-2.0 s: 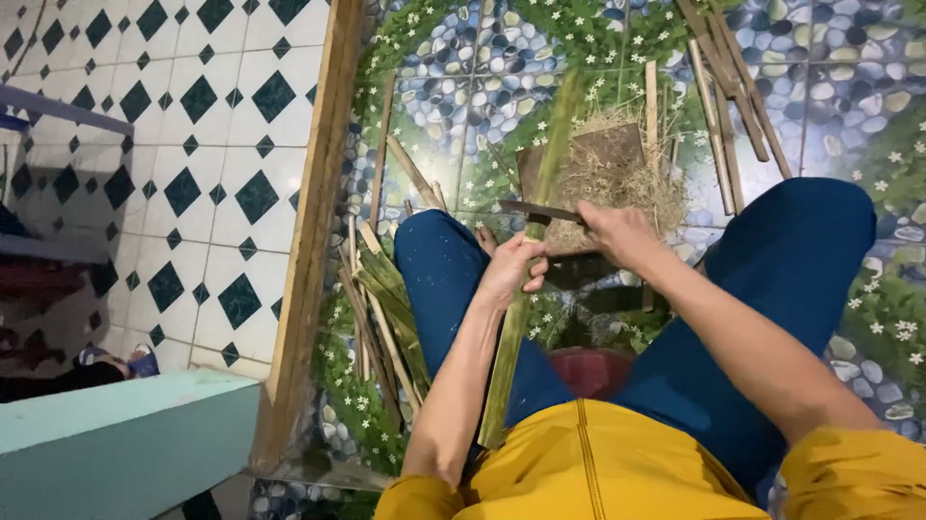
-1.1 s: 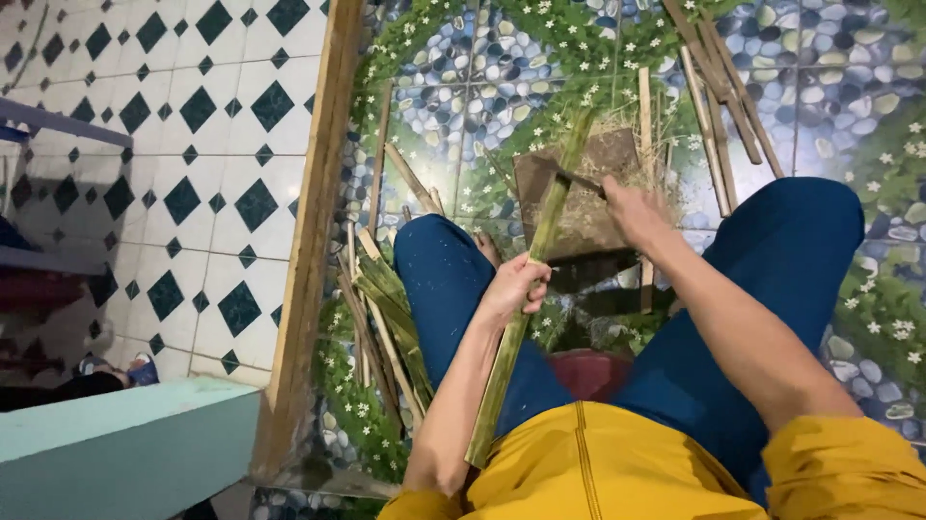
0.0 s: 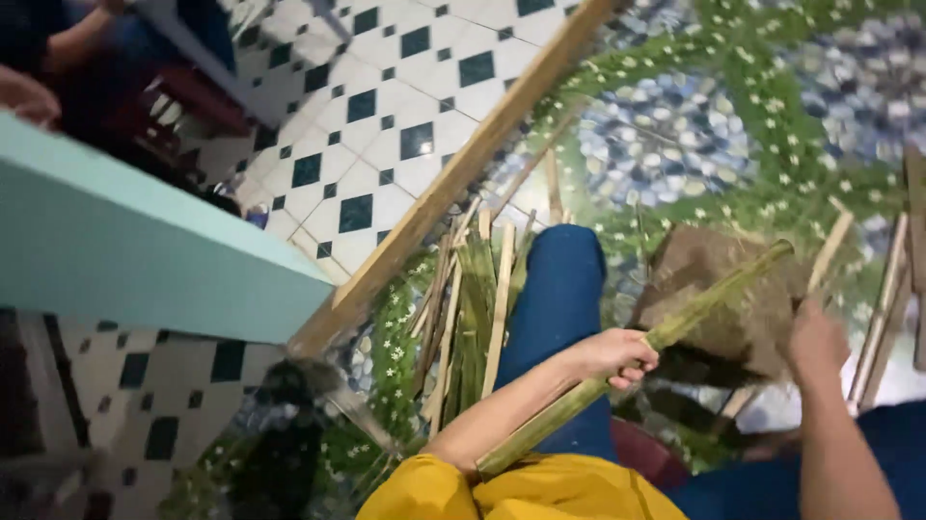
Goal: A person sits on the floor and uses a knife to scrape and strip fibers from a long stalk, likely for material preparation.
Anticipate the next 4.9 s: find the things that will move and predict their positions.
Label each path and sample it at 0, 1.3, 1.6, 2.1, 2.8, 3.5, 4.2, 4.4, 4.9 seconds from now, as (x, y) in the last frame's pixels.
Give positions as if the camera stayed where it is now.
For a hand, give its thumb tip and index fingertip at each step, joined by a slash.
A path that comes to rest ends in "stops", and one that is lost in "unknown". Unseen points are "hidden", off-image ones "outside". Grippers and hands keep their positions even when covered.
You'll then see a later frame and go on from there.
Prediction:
dark-bladed knife: (800, 296) (764, 309) (753, 314) (740, 321) (728, 332) (693, 332) (681, 336) (671, 341) (676, 327)
left hand: (660, 359)/(644, 361) (667, 357)/(675, 343) (671, 357)/(678, 350) (673, 345)/(678, 342) (664, 335)/(669, 332) (656, 340)/(653, 333) (659, 346)/(644, 334) (653, 349)/(647, 344) (655, 343)/(644, 330)
right hand: (790, 339)/(801, 319) (756, 334)/(765, 342) (745, 339)/(755, 346) (733, 341)/(742, 345) (712, 352)/(722, 338) (703, 367)/(703, 350) (698, 371)/(700, 353) (698, 376)/(697, 352) (709, 358)/(705, 351)

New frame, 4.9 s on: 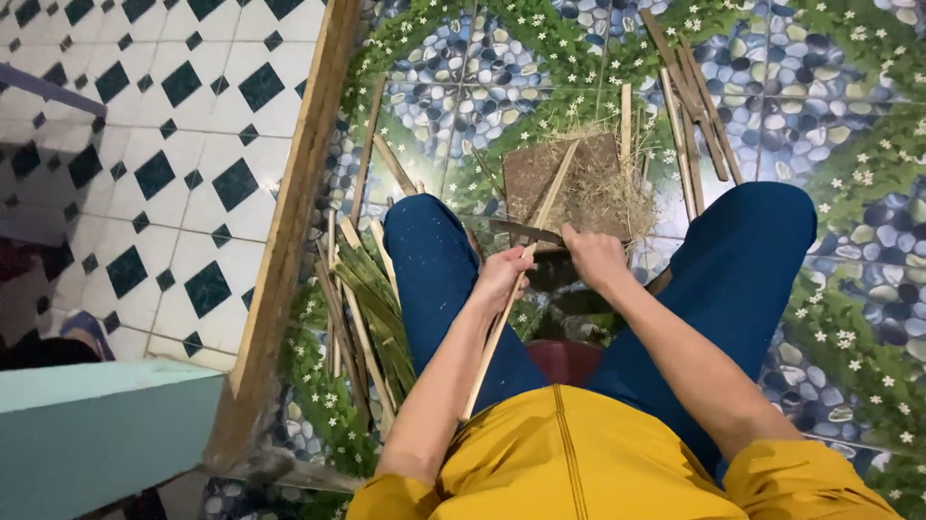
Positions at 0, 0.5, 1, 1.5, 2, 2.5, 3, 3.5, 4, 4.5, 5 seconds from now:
long bamboo strip: (519, 277) (519, 276) (488, 316) (509, 286) (514, 280) (566, 228) (543, 206) stops
dark-bladed knife: (540, 234) (548, 208) (609, 160) (584, 187) (571, 173) (608, 153) (559, 232) (538, 260) (563, 202) (550, 216) (558, 193)
left hand: (532, 257)/(521, 250) (534, 258)/(526, 248) (500, 298)/(508, 285) (522, 267)/(528, 259) (532, 252)/(525, 233) (535, 285)/(541, 281) (527, 254)/(531, 252) (529, 268)/(529, 263) (525, 265)/(526, 258) (525, 259)/(538, 257) (526, 257)/(538, 253)
right hand: (575, 245)/(570, 241) (581, 228)/(577, 225) (629, 197)/(630, 193) (596, 222)/(592, 215) (556, 209)/(570, 226) (591, 179)/(591, 200) (578, 254)/(582, 248) (577, 281)/(571, 266) (586, 227)/(589, 221) (575, 244)/(577, 236) (583, 223)/(583, 217)

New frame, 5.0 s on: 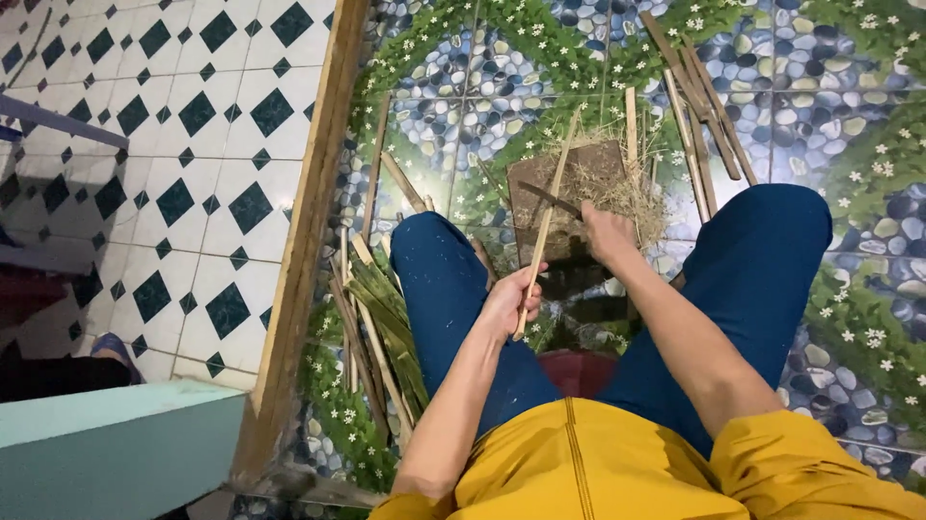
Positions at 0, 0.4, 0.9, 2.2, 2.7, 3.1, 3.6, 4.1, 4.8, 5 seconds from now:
long bamboo strip: (547, 224) (544, 228) (541, 236) (543, 190) (566, 131) (499, 153) (481, 173) (475, 200) (533, 329) (515, 327)
dark-bladed knife: (561, 204) (550, 220) (560, 233) (595, 172) (580, 130) (547, 193) (590, 186) (542, 219) (576, 208) (570, 196)
left hand: (532, 270)/(544, 265) (530, 273)/(545, 267) (528, 278)/(540, 269) (537, 265)/(538, 251) (530, 228)/(525, 209) (430, 110)/(430, 65) (402, 122)/(433, 115) (337, 219)/(413, 194) (567, 360)/(546, 318) (546, 319)/(520, 260)
right hand: (588, 233)/(588, 227) (580, 246)/(578, 234) (578, 260)/(582, 252) (578, 202)/(579, 210) (561, 186)/(578, 191) (553, 208)/(540, 189) (582, 208)/(581, 197) (551, 261)/(556, 246) (533, 237)/(547, 240) (523, 233)/(546, 224)

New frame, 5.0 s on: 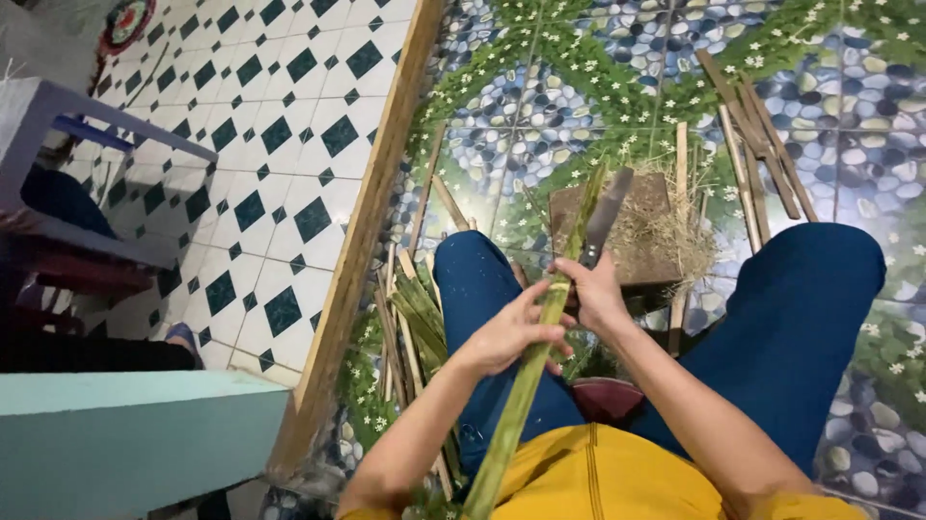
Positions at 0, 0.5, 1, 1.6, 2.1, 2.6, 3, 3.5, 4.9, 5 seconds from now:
long bamboo strip: (540, 344) (534, 267) (525, 312) (515, 337) (524, 340) (517, 333) (514, 331) (526, 351) (512, 333) (510, 334)
dark-bladed knife: (602, 224) (620, 237) (589, 237) (635, 197) (604, 218) (553, 288) (577, 242) (625, 197) (559, 266) (555, 269)
left hand: (568, 336)/(549, 281) (546, 246)/(544, 239) (537, 286)/(542, 280) (526, 316)/(530, 307) (534, 321)/(535, 307) (531, 299)/(540, 315) (527, 307)/(535, 301) (540, 335)/(548, 321) (523, 292)/(535, 289) (521, 295)/(536, 291)
right hand: (555, 255)/(578, 249) (616, 261)/(618, 243) (623, 261)/(616, 251) (637, 209)/(645, 230) (630, 261)/(619, 242) (596, 302)/(583, 286) (607, 269)/(591, 253) (641, 231)/(639, 221) (601, 285)/(587, 264) (596, 289)/(582, 271)

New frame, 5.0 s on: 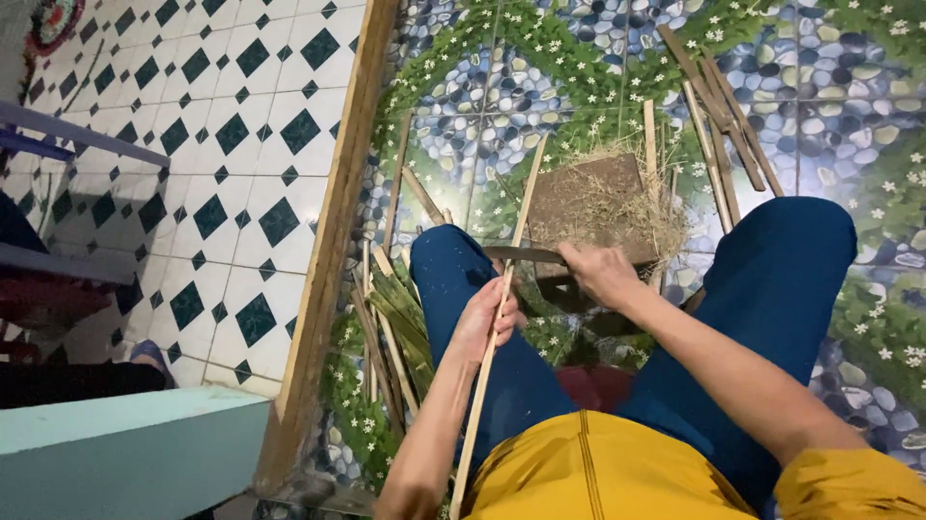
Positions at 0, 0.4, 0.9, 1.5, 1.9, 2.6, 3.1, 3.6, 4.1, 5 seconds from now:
long bamboo strip: (496, 326) (502, 326) (507, 336) (514, 334) (503, 341) (506, 340) (512, 329) (500, 330) (506, 343) (517, 330)
dark-bladed knife: (535, 256) (538, 268) (616, 166) (578, 201) (561, 229) (598, 181) (568, 207) (545, 244) (588, 177) (602, 169)
left hand: (504, 286)/(519, 281) (511, 288)/(521, 286) (510, 317)/(526, 313) (521, 304)/(535, 301) (508, 302)/(521, 299) (509, 308)/(518, 298) (521, 298)/(531, 278) (514, 282)/(526, 270) (522, 316)/(540, 296) (531, 321)/(537, 294)
right hand: (578, 272)/(563, 255) (577, 283)/(555, 263) (609, 198)/(615, 205) (604, 233)/(597, 216) (584, 259)/(582, 251) (618, 221)/(615, 215) (598, 240)/(591, 221) (586, 267)/(573, 245) (603, 217)/(606, 207) (617, 194)/(620, 193)

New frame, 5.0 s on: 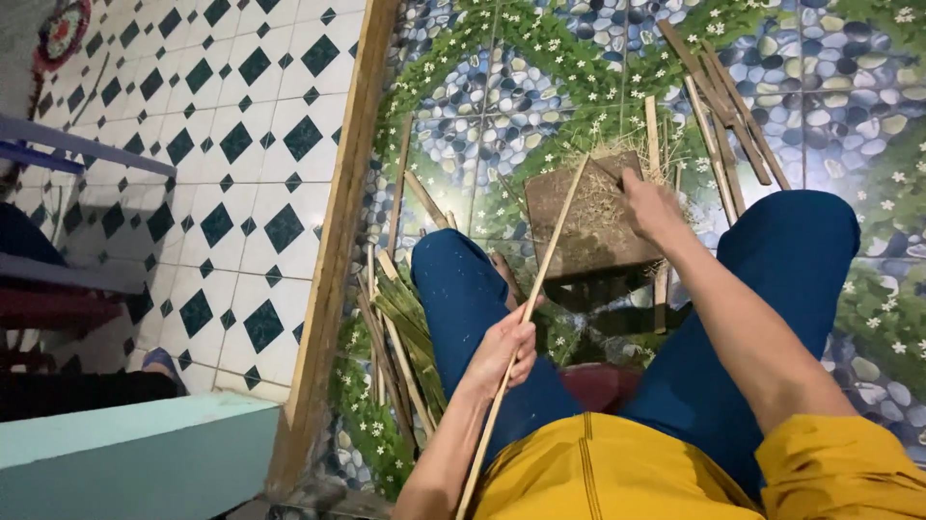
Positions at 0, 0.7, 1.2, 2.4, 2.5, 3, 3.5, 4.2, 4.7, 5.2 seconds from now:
long bamboo strip: (521, 332) (513, 326) (516, 339) (513, 337) (519, 335) (508, 327) (510, 333) (513, 328) (515, 298) (508, 327)
dark-bladed knife: (605, 170) (547, 273) (610, 175) (597, 194) (633, 167) (537, 271) (637, 170) (572, 199) (642, 169) (559, 254)
left hand: (535, 323)/(540, 297) (533, 288)/(525, 271) (536, 321)/(530, 292) (533, 304)/(539, 281) (536, 318)/(544, 292) (531, 290)/(530, 280) (525, 338)/(528, 298) (532, 303)/(540, 301) (530, 292)/(535, 296) (530, 292)/(526, 274)
right hand: (620, 195)/(623, 194) (591, 287)/(571, 269) (617, 219)/(616, 207) (610, 226)/(599, 213) (631, 205)/(628, 194) (584, 296)/(567, 277) (631, 173)/(637, 194) (595, 228)/(597, 219) (632, 223)/(632, 199) (585, 281)/(572, 263)

